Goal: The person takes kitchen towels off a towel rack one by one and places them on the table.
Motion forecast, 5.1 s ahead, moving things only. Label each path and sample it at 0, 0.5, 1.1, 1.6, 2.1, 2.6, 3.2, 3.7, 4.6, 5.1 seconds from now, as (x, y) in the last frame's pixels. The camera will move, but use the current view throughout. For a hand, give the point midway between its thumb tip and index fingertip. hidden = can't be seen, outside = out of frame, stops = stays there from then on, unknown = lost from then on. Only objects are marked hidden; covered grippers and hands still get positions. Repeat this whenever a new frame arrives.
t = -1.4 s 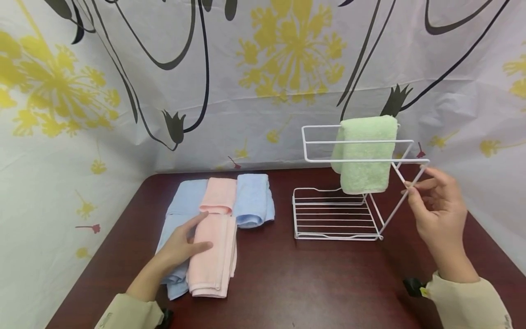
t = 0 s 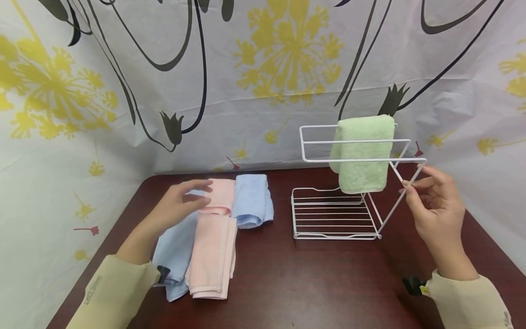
light green towel: (364, 154) (364, 154) (364, 154) (364, 154) (364, 154) (364, 154) (363, 153) (359, 150) (356, 142) (342, 136)
left hand: (215, 193) (247, 164) (291, 131) (331, 118) (352, 117) (364, 124) (358, 131) (358, 125) (347, 113) (330, 109)

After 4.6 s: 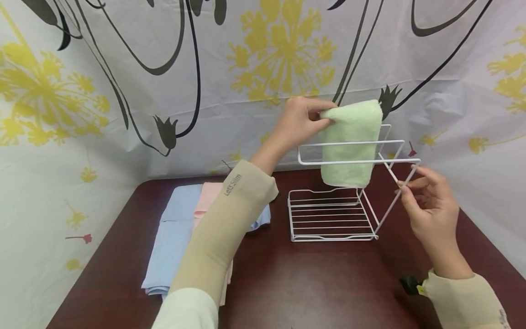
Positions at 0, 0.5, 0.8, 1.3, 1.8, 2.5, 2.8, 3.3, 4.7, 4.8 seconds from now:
light green towel: (351, 143) (337, 138) (326, 132) (312, 126) (297, 116) (271, 108) (256, 119) (244, 163) (259, 251) (260, 255)
left hand: (342, 115) (325, 111) (311, 106) (286, 105) (263, 103) (231, 100) (220, 103) (218, 133) (238, 213) (240, 217)

